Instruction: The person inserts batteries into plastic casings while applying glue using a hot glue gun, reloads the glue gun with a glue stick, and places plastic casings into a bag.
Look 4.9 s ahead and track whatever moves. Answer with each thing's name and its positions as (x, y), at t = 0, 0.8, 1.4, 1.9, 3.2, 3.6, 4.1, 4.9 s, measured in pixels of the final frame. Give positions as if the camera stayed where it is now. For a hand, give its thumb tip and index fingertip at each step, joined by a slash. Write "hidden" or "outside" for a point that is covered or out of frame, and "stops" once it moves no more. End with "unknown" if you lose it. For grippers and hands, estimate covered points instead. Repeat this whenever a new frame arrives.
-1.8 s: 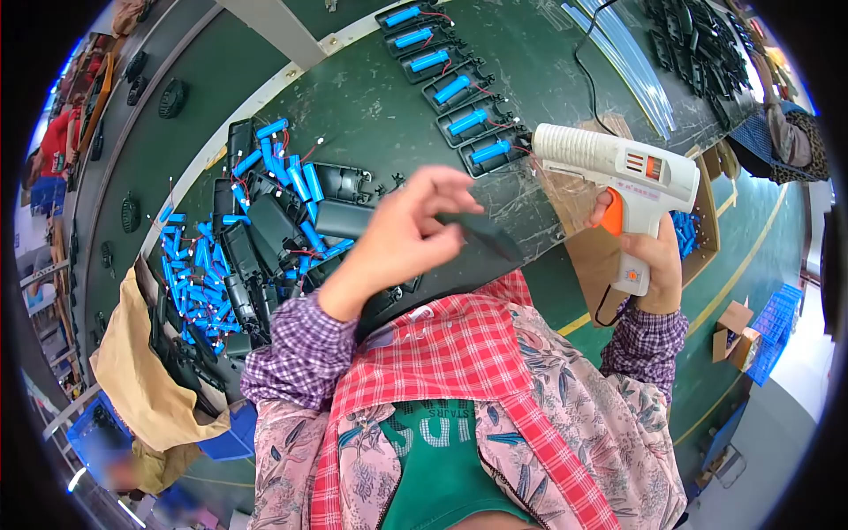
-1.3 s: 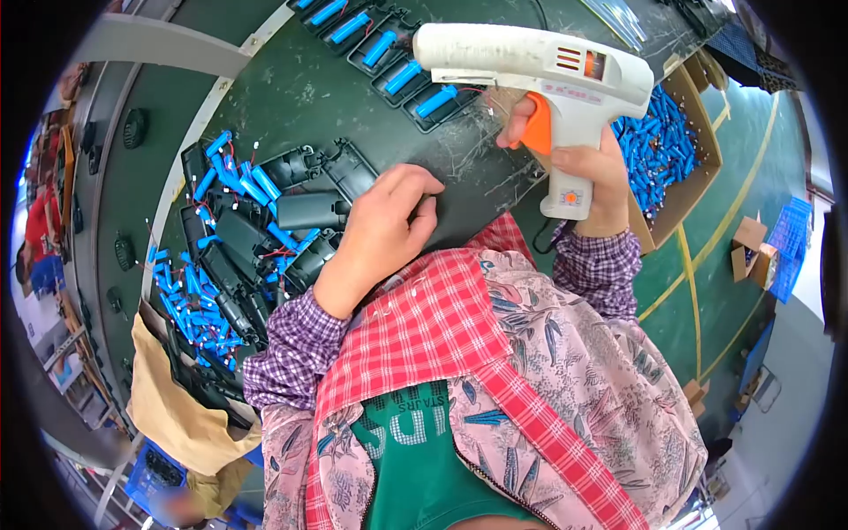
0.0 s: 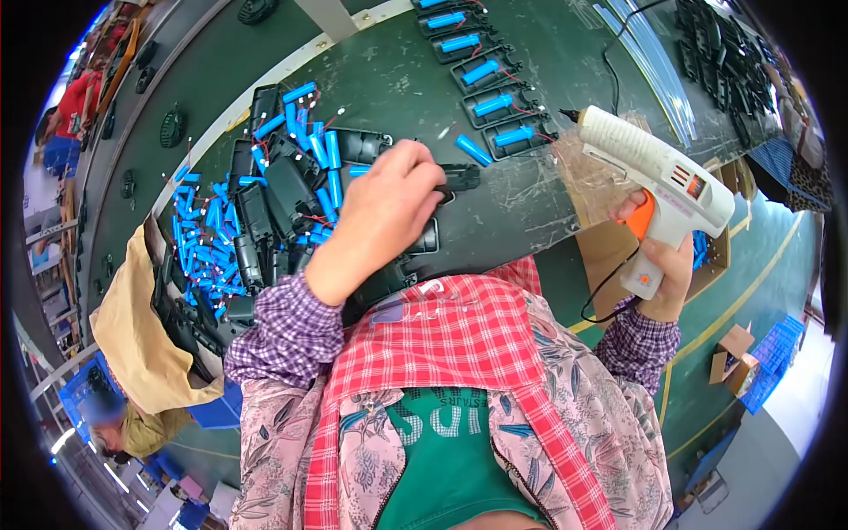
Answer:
white hot glue gun: (666, 179) (668, 211) (643, 190) (632, 181) (650, 187) (649, 184) (637, 169) (643, 178)
black plastic casing: (450, 179) (547, 172) (540, 144) (539, 145) (539, 145) (539, 145) (539, 145) (533, 151)
blue battery with wires: (473, 150) (473, 150) hidden hidden (489, 148) (533, 153) stops
left hand: (435, 199)/(436, 184) (520, 201)/(524, 162) (524, 171)/(521, 131) (518, 164)/(508, 123) (494, 160)/(479, 144) (527, 165)/(516, 153) (525, 161)/(512, 150) (529, 168)/(514, 150)
right hand: (653, 246)/(646, 182) (653, 272)/(650, 201) (634, 255)/(623, 194) (625, 241)/(614, 198) (640, 252)/(627, 191) (647, 247)/(630, 193) (637, 232)/(622, 192) (643, 241)/(626, 183)

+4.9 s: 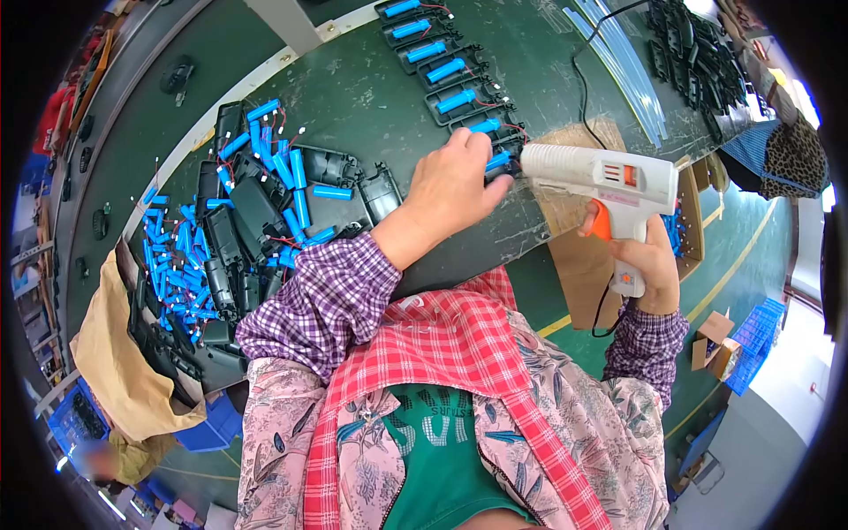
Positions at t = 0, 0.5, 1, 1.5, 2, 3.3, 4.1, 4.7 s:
white hot glue gun: (615, 183) (630, 170) (643, 174) (635, 228) (591, 230) (575, 157) (539, 149) (535, 158)
black plastic casing: (382, 195) (432, 205) (480, 216) (513, 195) (502, 191) hidden hidden hidden
left hand: (498, 178)/(481, 161) (419, 208)/(392, 197) (463, 245)/(453, 235) (493, 224)/(485, 188) (492, 220)/(483, 183) (580, 179)/(585, 151) (547, 180)/(554, 151) (548, 189)/(556, 161)
right hand: (617, 247)/(597, 189) (626, 237)/(610, 183) (629, 243)/(611, 189) (624, 290)/(617, 230) (587, 283)/(576, 236) (632, 203)/(610, 176) (635, 93)/(643, 85) (658, 277)/(654, 257)

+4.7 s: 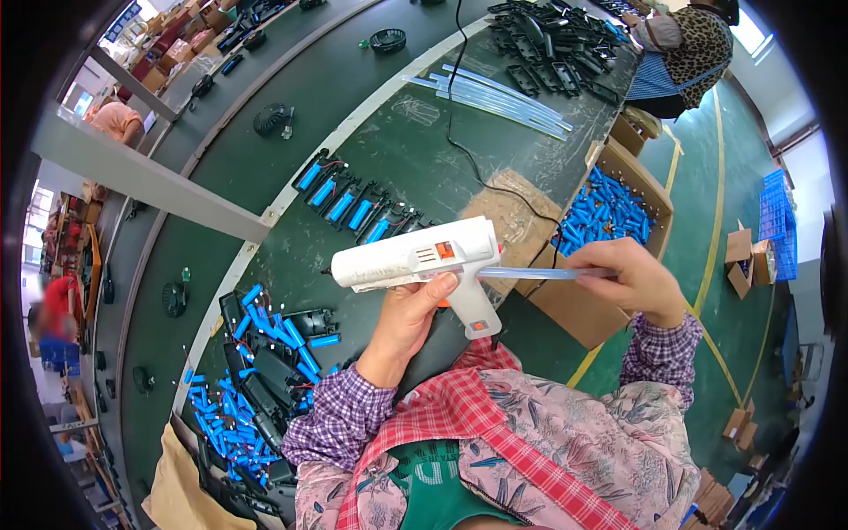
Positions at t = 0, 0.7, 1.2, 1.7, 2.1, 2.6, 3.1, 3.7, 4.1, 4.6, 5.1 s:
white hot glue gun: (431, 261) (409, 264) (425, 272) (421, 260) (488, 250) (544, 289) (524, 284) (524, 267) (521, 261) (525, 258) (537, 265)
translucent glue stick: (543, 273) (582, 194) (587, 204) (572, 225) (605, 245) (682, 278) (663, 245) (642, 223) (650, 218) (656, 218) (658, 222)
blue battery with wires: hidden hidden hidden hidden hidden hidden hidden hidden (257, 321) (229, 313) (364, 305)
left hand: (449, 278)/(451, 251) (418, 280)/(434, 248) (439, 291)/(450, 259) (434, 281)/(442, 254) (455, 309)/(457, 279) (442, 319)/(420, 292) (443, 313)/(424, 293) (294, 334)/(284, 334) (262, 328)/(255, 324) (222, 319)/(237, 308) (364, 311)/(359, 303)
right hand: (584, 282)/(572, 269) (604, 179)/(572, 178) (575, 204)/(549, 206) (500, 278)/(480, 249) (491, 305)/(471, 276) (554, 329)/(534, 296) (535, 322)/(517, 294) (542, 310)/(523, 278) (541, 311)/(521, 271) (543, 311)/(523, 271) (548, 313)/(526, 270)

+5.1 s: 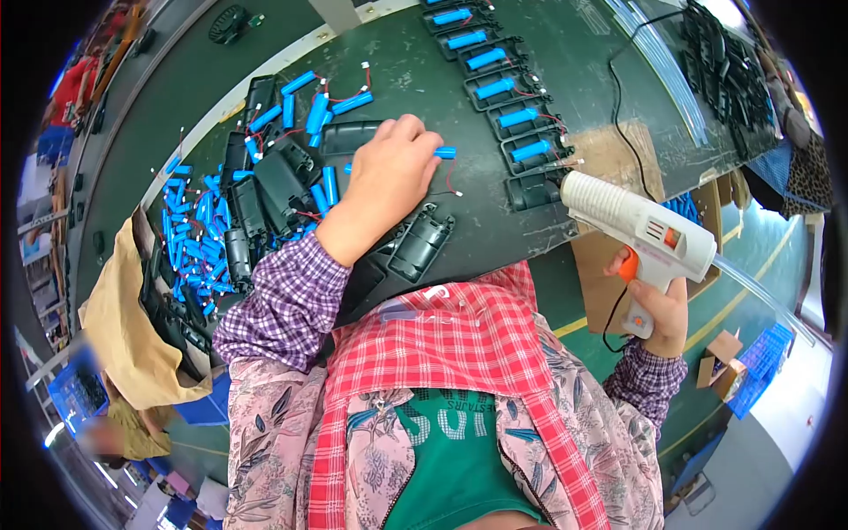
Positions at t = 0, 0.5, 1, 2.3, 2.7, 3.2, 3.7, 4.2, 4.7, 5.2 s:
white hot glue gun: (649, 236) (666, 244) (641, 218) (676, 213) (664, 204) (618, 80) (557, 16) (544, 32) (552, 33) outside
translucent glue stick: (766, 294) (771, 307) (759, 266) (754, 288) (754, 274) (827, 261) (785, 106) (741, 72) (769, 69) hidden
black plastic casing: (535, 191) (535, 191) (535, 191) (566, 171) (551, 174) stops
blue battery with wires: (441, 154) (546, 191) (544, 186) hidden (548, 175) stops
black plastic casing: hidden hidden hidden hidden hidden hidden (304, 185) (304, 185) (365, 166) (372, 40)
left hand: (436, 161)/(435, 149) (538, 203)/(534, 187) (533, 198)/(526, 185) (550, 196)/(536, 174) (371, 258)/(352, 214) (385, 217)/(386, 175) (356, 132)/(356, 102) (307, 150)/(285, 152) (352, 175)/(355, 157) (368, 44)/(365, 26)
right hand: (635, 288)/(632, 231) (652, 297)/(651, 239) (631, 271)/(624, 233) (660, 270)/(652, 220) (653, 272)/(644, 201) (606, 215)/(578, 99) (566, 114)/(547, 43) (569, 139)/(526, 75) (567, 115)/(534, 63) (511, 22)/(479, 3)

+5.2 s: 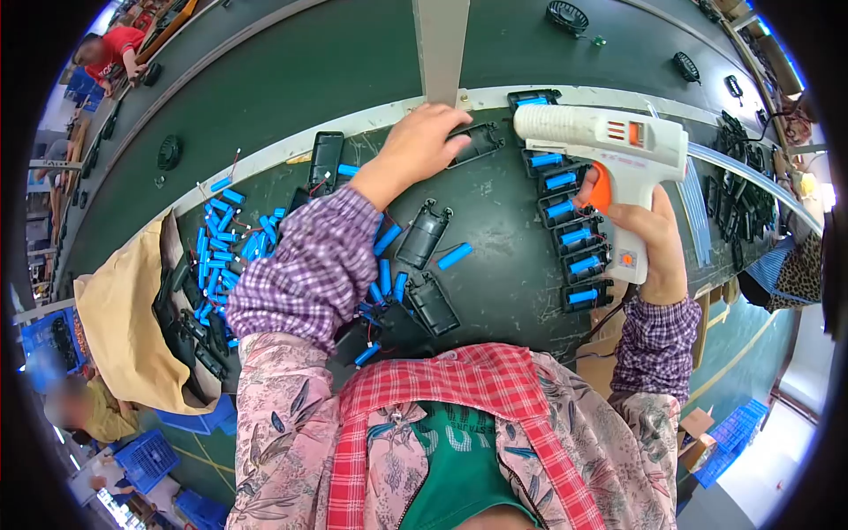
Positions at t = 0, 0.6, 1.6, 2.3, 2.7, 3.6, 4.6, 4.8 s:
white hot glue gun: (616, 146) (539, 130) (561, 133) (563, 116) (561, 122) (543, 135) (568, 147) (536, 186)
translucent glue stick: (755, 176) (691, 111) (704, 134) (712, 114) (710, 113) hidden hidden (723, 209)
black plastic casing: (472, 143) (452, 136) (467, 130) stops
blue battery with wires: hidden hidden (357, 162) (464, 135) (467, 133) (474, 131) (461, 128) (461, 128)
left hand: (463, 142)/(463, 120) (450, 153)/(448, 120) (355, 179)/(347, 164) (461, 142)/(456, 131) (458, 138)/(453, 130) (454, 134)/(454, 135) (572, 220)/(582, 193) (563, 232)/(574, 187)
right hand: (617, 213)/(591, 170) (545, 185)/(528, 167) (573, 194)/(548, 167) (570, 175)/(552, 159) (566, 178)/(551, 161) (569, 182)/(562, 166) (662, 175)/(646, 166) (677, 190)/(669, 163)

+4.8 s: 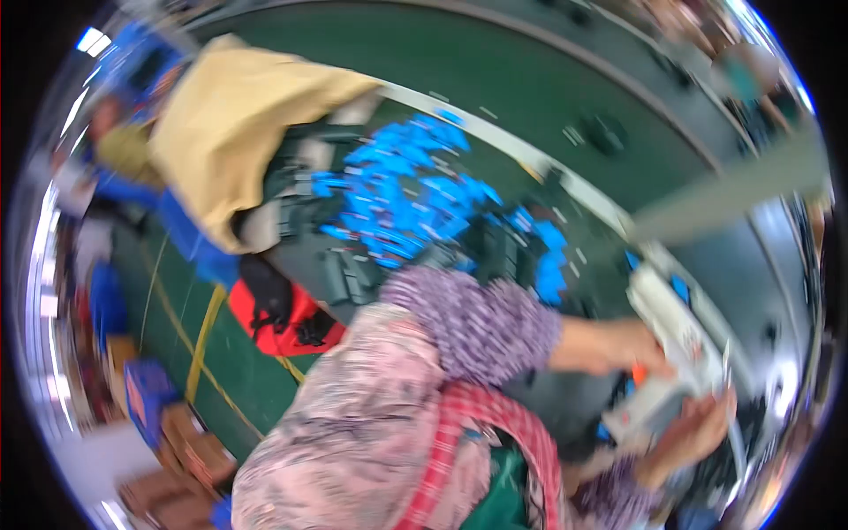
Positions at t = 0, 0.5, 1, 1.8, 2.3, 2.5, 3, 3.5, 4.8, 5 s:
white hot glue gun: (676, 344) (674, 381) (703, 377) (690, 359) (672, 339) (679, 345) (680, 353) (684, 360) (689, 356) (689, 353)
translucent glue stick: (735, 431) (693, 464) (739, 462) (741, 435) (743, 397) (746, 405) (743, 416) (739, 426) (749, 421) (753, 418)
black plastic casing: (566, 309) (566, 309) (589, 321) (644, 301) (644, 299) (650, 301) (667, 321) stops
blue battery with wires: (576, 338) (576, 338) (576, 338) (576, 338) (576, 338) (576, 338) (576, 338) (576, 338) (627, 307) (632, 298)
left hand: (672, 379)/(689, 361) (651, 408)/(649, 402) (572, 335)/(585, 311) (618, 307)/(645, 278) (618, 306)/(645, 275) (619, 305)/(642, 279) (583, 346)/(591, 337) (594, 313)/(595, 306) (622, 311)/(628, 301) (625, 304)/(630, 294)
right hand: (724, 403)/(727, 387) (628, 421)/(634, 383) (668, 419)/(682, 375) (656, 400)/(667, 366) (644, 382)/(646, 353) (650, 386)/(653, 357) (653, 397)/(656, 361) (656, 403)/(660, 367) (659, 397)/(665, 367) (662, 395)/(666, 367)

